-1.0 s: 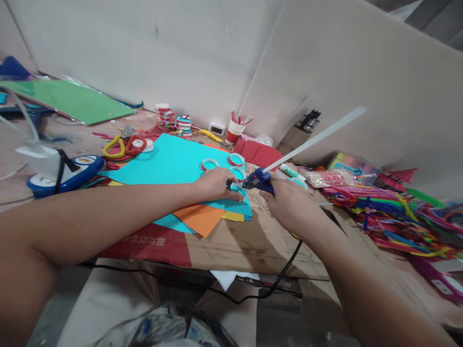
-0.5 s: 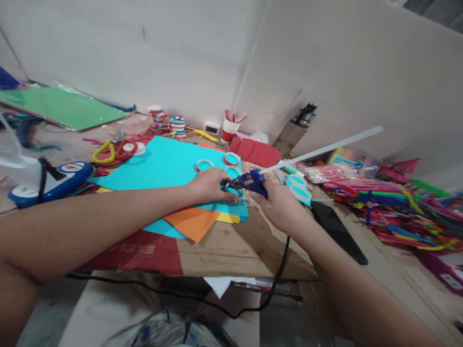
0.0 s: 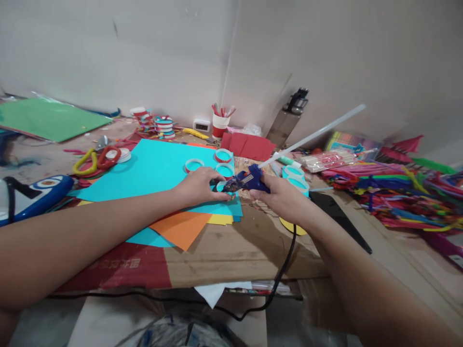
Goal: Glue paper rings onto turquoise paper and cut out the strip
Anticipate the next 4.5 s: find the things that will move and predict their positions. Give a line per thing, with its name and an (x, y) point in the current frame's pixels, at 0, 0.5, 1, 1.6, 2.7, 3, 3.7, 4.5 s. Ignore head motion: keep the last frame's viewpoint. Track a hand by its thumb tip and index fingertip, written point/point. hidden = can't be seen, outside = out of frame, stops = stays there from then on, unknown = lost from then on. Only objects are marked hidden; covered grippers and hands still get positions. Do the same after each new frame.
blue hot glue gun: (250, 179) (248, 179) (248, 176) (249, 178) (246, 179) (248, 177) (254, 179) (260, 177)
left hand: (231, 198)/(225, 184) (231, 197)/(225, 184) (230, 197)/(224, 183) (231, 197)/(225, 184) (231, 197)/(225, 185) (230, 197)/(223, 183) (230, 197)/(225, 185) (230, 185)/(224, 178)
right hand: (248, 189)/(249, 188) (248, 189)/(251, 193) (246, 187)/(249, 188) (248, 189)/(252, 194) (244, 190)/(248, 193) (248, 188)/(247, 186) (256, 188)/(257, 182) (258, 187)/(257, 180)

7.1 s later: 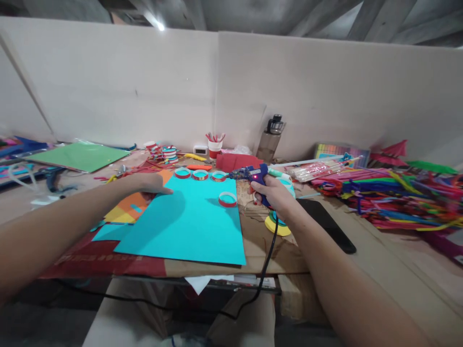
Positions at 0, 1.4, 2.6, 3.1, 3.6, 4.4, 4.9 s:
blue hot glue gun: (256, 176) (253, 178) (246, 182) (246, 183) (241, 175) (223, 176) (224, 176)
large turquoise paper sheet: (192, 217) (193, 240) (190, 236) stops
red and white paper ring: (218, 176) (212, 182) stops
red and white paper ring: (200, 174) (191, 183) stops
red and white paper ring: (182, 173) (174, 187) hidden hidden hidden hidden hidden
left hand: (177, 195)/(154, 197) (215, 170)/(214, 171) (211, 180)/(222, 173) (210, 182)/(220, 177) (211, 185)/(220, 174) (211, 185)/(222, 170) (210, 186)/(220, 167)
right hand: (248, 184)/(254, 184) (244, 184)/(251, 187) (239, 187)/(248, 192) (238, 188)/(249, 193) (233, 180)/(239, 182) (223, 182)/(225, 180) (226, 182)/(228, 181)

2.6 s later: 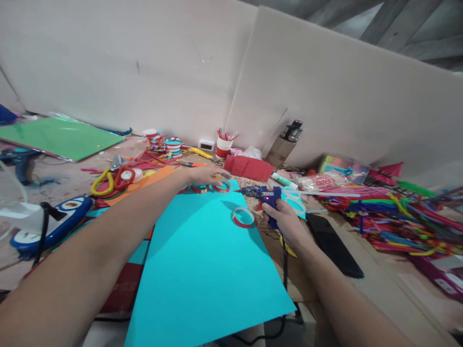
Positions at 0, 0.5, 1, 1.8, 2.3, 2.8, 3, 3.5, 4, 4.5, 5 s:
blue hot glue gun: (266, 197) (266, 198) (260, 188) (234, 182) (236, 182) (237, 183) (237, 182) (234, 179) stops
right hand: (259, 202)/(265, 207) (257, 203)/(266, 208) (252, 193)/(255, 194) (234, 189)/(236, 186) (237, 189)/(239, 187) (240, 191)/(242, 186) (240, 190)/(241, 185) (238, 187)/(241, 183) (236, 186)/(239, 182) (237, 187)/(241, 183) (233, 187)/(235, 182)

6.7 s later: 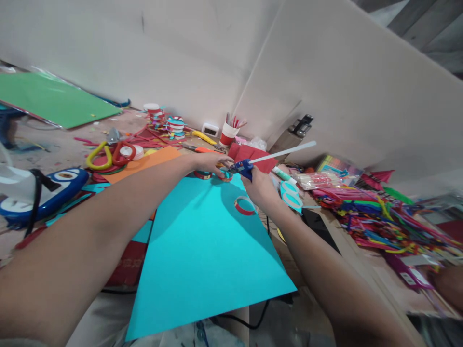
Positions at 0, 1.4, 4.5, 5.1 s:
blue hot glue gun: (243, 169) (240, 171) (296, 172) (252, 169)
large turquoise paper sheet: (205, 241) (205, 241) (247, 204) (243, 202)
red and white paper ring: (224, 174) (224, 175) (204, 170) (204, 169)
red and white paper ring: (203, 175) (203, 175) (200, 191) (203, 190)
red and white paper ring: (245, 205) (245, 205) (252, 180) (241, 177)
left hand: (223, 178)/(235, 163) (223, 178)/(235, 162) (192, 172)/(184, 164) (210, 174)/(212, 160)
right hand: (244, 177)/(246, 173) (245, 179)/(246, 176) (286, 177)/(285, 180) (242, 175)/(244, 174)

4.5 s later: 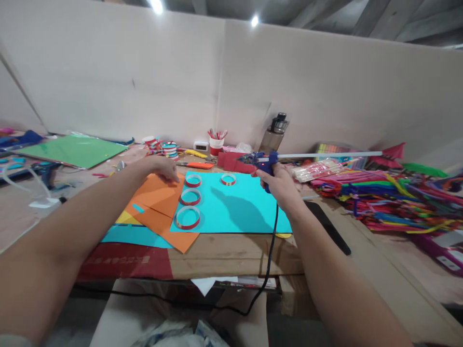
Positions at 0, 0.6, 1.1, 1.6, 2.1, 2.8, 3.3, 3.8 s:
blue hot glue gun: (265, 165) (228, 170) (213, 172) (205, 173) (202, 174) (209, 174) stops
left hand: (182, 184)/(174, 178) (198, 182)/(200, 171) (198, 185)/(200, 170) (199, 186)/(202, 169) (199, 187)/(203, 169) (198, 185)/(203, 169) (193, 188)/(198, 174) unknown
right hand: (257, 171)/(259, 174) (220, 177)/(224, 176) (211, 180)/(213, 174) (205, 180)/(206, 173) (205, 180)/(206, 174) (210, 181)/(212, 175) stops

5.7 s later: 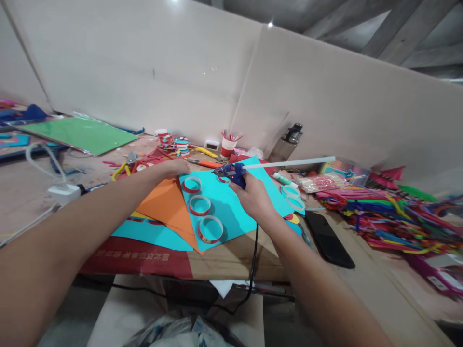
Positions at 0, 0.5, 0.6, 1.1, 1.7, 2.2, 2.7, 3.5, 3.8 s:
blue hot glue gun: (234, 173) (224, 177) (223, 180) (217, 184) (214, 183) stops
large turquoise paper sheet: (233, 200) (238, 212) stops
left hand: (195, 177)/(187, 173) (193, 188)/(204, 173) (192, 192)/(205, 173) (193, 196)/(208, 174) stops
right hand: (230, 182)/(232, 176) (220, 186)/(222, 179) (220, 188)/(222, 182) (215, 191)/(216, 187) (214, 191)/(216, 188) (213, 191)/(215, 186) (211, 191)/(214, 188) (211, 190)/(212, 183) (215, 191)/(217, 187)

